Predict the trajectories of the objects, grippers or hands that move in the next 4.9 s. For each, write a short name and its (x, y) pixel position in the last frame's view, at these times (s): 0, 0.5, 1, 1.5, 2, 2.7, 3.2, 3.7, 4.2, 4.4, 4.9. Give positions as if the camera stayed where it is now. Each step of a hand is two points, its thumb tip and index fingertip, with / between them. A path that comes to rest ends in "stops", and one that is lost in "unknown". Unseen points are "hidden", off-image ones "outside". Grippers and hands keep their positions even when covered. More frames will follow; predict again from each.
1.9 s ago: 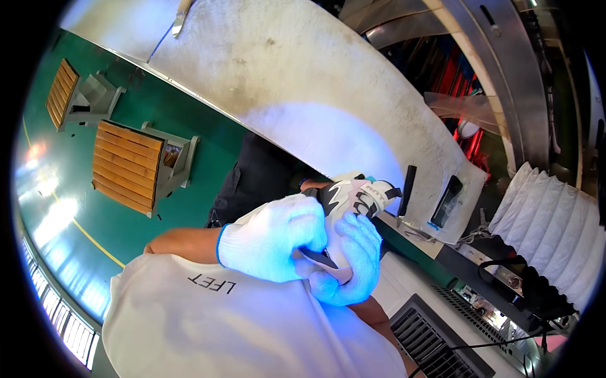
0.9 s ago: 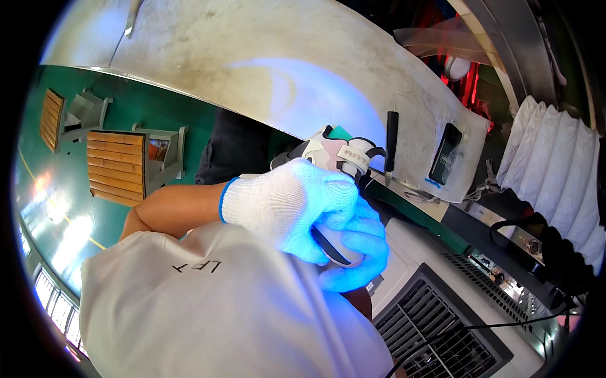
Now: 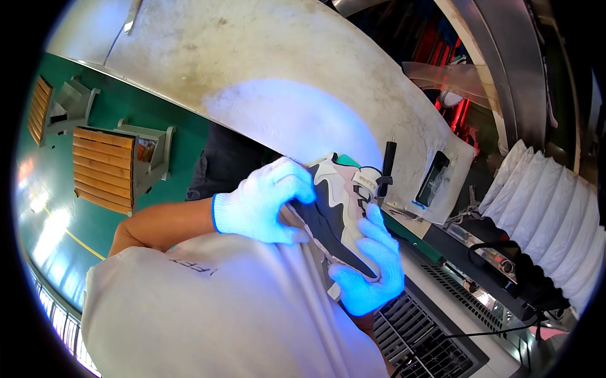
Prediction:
grey, white and pink sneaker on a green last: (336, 213) (337, 192) (345, 170) (353, 149) (338, 157) (348, 165) (346, 159) (329, 153) (377, 141) (395, 167) (390, 179)
left hand: (308, 236)/(314, 201) (312, 258)/(320, 242) (345, 240)/(371, 215) (337, 201)/(374, 191) (300, 182)/(312, 153) (322, 186)/(338, 155) (331, 177)/(343, 154) (309, 119)/(334, 100) (362, 182)/(386, 129) (365, 189)/(385, 137) (351, 193)/(384, 139)
right hand: (316, 275)/(357, 238) (312, 271)/(339, 246) (338, 254)/(365, 237) (333, 197)/(357, 180) (342, 195)/(358, 188) (334, 198)/(362, 194) (329, 197)/(343, 184) (367, 166)/(372, 157) (408, 129)/(386, 104) (401, 180)/(426, 124) (394, 230)/(432, 148)

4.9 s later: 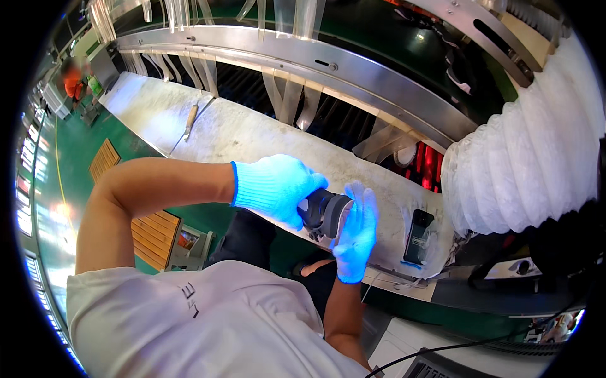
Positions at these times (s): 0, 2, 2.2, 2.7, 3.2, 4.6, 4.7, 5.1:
grey, white and pink sneaker on a green last: (325, 214) (346, 243) (332, 248) (320, 246) (276, 216) (267, 199) (269, 198) (272, 196)
black-handled knife: (355, 225) (355, 225) (355, 225) (355, 225) (358, 219) (305, 202) (314, 201) (312, 196)
left hand: (297, 226)/(319, 190) (331, 256)/(342, 232) (318, 271)/(331, 250) (301, 278)/(320, 252) (258, 245)/(271, 181) (256, 224)/(267, 174) (256, 221)/(268, 175) (260, 218)/(272, 171)
right hand: (328, 247)/(363, 189) (365, 247)/(376, 221) (361, 261)/(367, 233) (343, 265)/(357, 244) (347, 218)/(368, 207) (331, 185)/(304, 193) (345, 188)/(316, 196) (337, 181)/(312, 192)

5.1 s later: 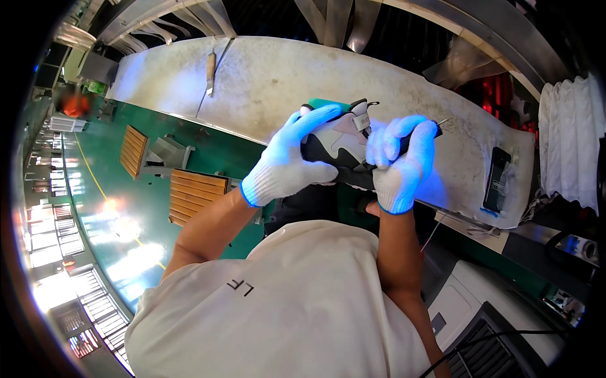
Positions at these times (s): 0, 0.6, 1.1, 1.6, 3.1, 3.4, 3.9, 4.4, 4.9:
grey, white and pink sneaker on a green last: (341, 144) (335, 140) (357, 140) (351, 139) (370, 146) (375, 149) (380, 152) stops
black-handled knife: (402, 146) (389, 131) (442, 154) (420, 146) (422, 161) (422, 164) (429, 153) (425, 142) (427, 151)
left hand: (330, 175)/(335, 111) (333, 171)/(324, 115) (344, 159)/(351, 112) (361, 177)/(380, 149) (333, 169)/(347, 112) (362, 173)/(384, 101) (362, 181)/(393, 130) (367, 181)/(389, 128) (364, 180)/(387, 128)
right hand: (431, 123)/(398, 138) (375, 94)/(376, 112) (439, 123)/(434, 138) (407, 124)/(399, 140) (402, 135)/(405, 144) (404, 136)/(405, 144) (452, 124)/(438, 129) (453, 123)/(434, 124) (458, 126)/(437, 129)

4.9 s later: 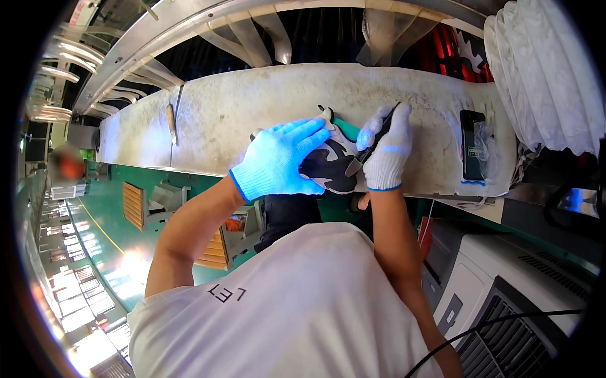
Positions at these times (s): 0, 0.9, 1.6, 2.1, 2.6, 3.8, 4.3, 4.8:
grey, white and pink sneaker on a green last: (324, 159) (319, 160) (332, 162) (337, 164) (338, 164) (337, 164) (337, 161) (339, 154)
black-handled knife: (372, 142) (349, 126) (368, 143) (373, 142) (384, 155) (387, 145) (382, 143) (393, 138)
left hand: (320, 187)/(328, 130) (321, 185)/(328, 129) (332, 190)/(341, 151) (332, 193)/(340, 149) (334, 202)/(334, 155) (337, 198)/(338, 154) (341, 195)/(339, 156) (344, 190)/(334, 151)
right hand: (407, 102)/(383, 114) (370, 81)/(351, 95) (382, 89)/(367, 113) (394, 89)/(377, 109) (414, 118)/(396, 129) (409, 102)/(390, 118) (404, 97)/(388, 115) (365, 126)/(368, 130)

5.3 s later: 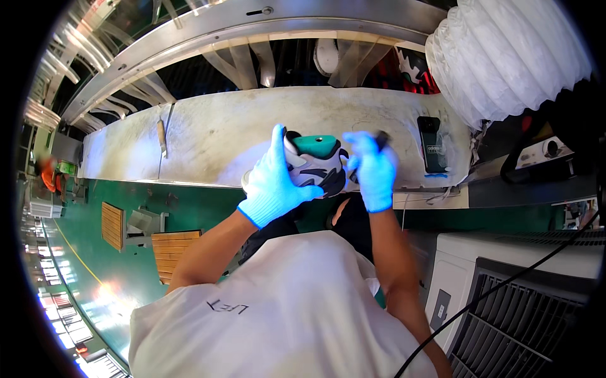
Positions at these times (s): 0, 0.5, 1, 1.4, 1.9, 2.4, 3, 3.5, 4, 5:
grey, white and pink sneaker on a green last: (312, 165) (309, 173) (304, 164) (309, 158) (309, 166) (313, 163) (303, 188) (305, 207) (303, 202) (307, 139)
black-handled knife: (367, 156) (347, 181) (344, 161) (363, 165) (349, 167) (348, 171) (362, 168) (332, 168) (302, 149) (349, 168)
left hand: (319, 192)/(279, 128) (318, 194)/(282, 135) (317, 186)/(280, 133) (313, 173)/(274, 124) (317, 183)/(280, 130) (313, 175)/(279, 120) (309, 206)/(294, 167) (301, 215)/(297, 200) (302, 213)/(298, 197) (301, 157)/(294, 122)
right hand: (354, 135)/(350, 143) (356, 148)/(342, 158) (325, 151)/(336, 145) (375, 133)/(366, 150) (346, 134)/(338, 155) (351, 138)/(343, 152) (361, 143)/(353, 149) (312, 167)/(320, 174) (285, 149)/(298, 157) (330, 169)/(339, 162)

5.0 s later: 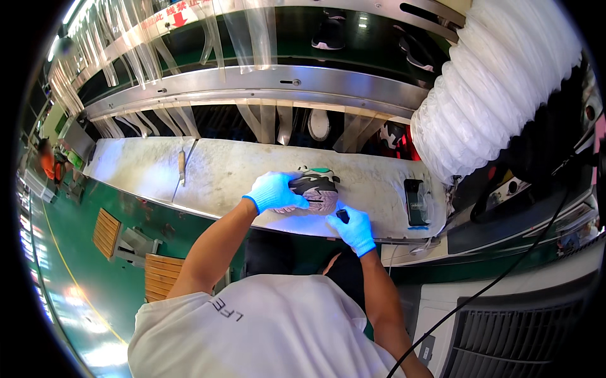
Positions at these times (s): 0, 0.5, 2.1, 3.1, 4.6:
grey, white and pink sneaker on a green last: (311, 191) (310, 191) outside hidden outside
black-handled knife: (344, 218) (342, 215) (372, 208) stops
dark shoe sole: (329, 30) (329, 30) hidden hidden (332, 173)
left hand: (305, 205)/(301, 176) (307, 207)/(301, 179) (281, 197)/(276, 192) (331, 133)/(327, 126) (279, 254)/(273, 239)
right hand: (327, 218)/(335, 214) (327, 215)/(337, 213) outside (319, 49)/(321, 42) (330, 225)/(334, 215)

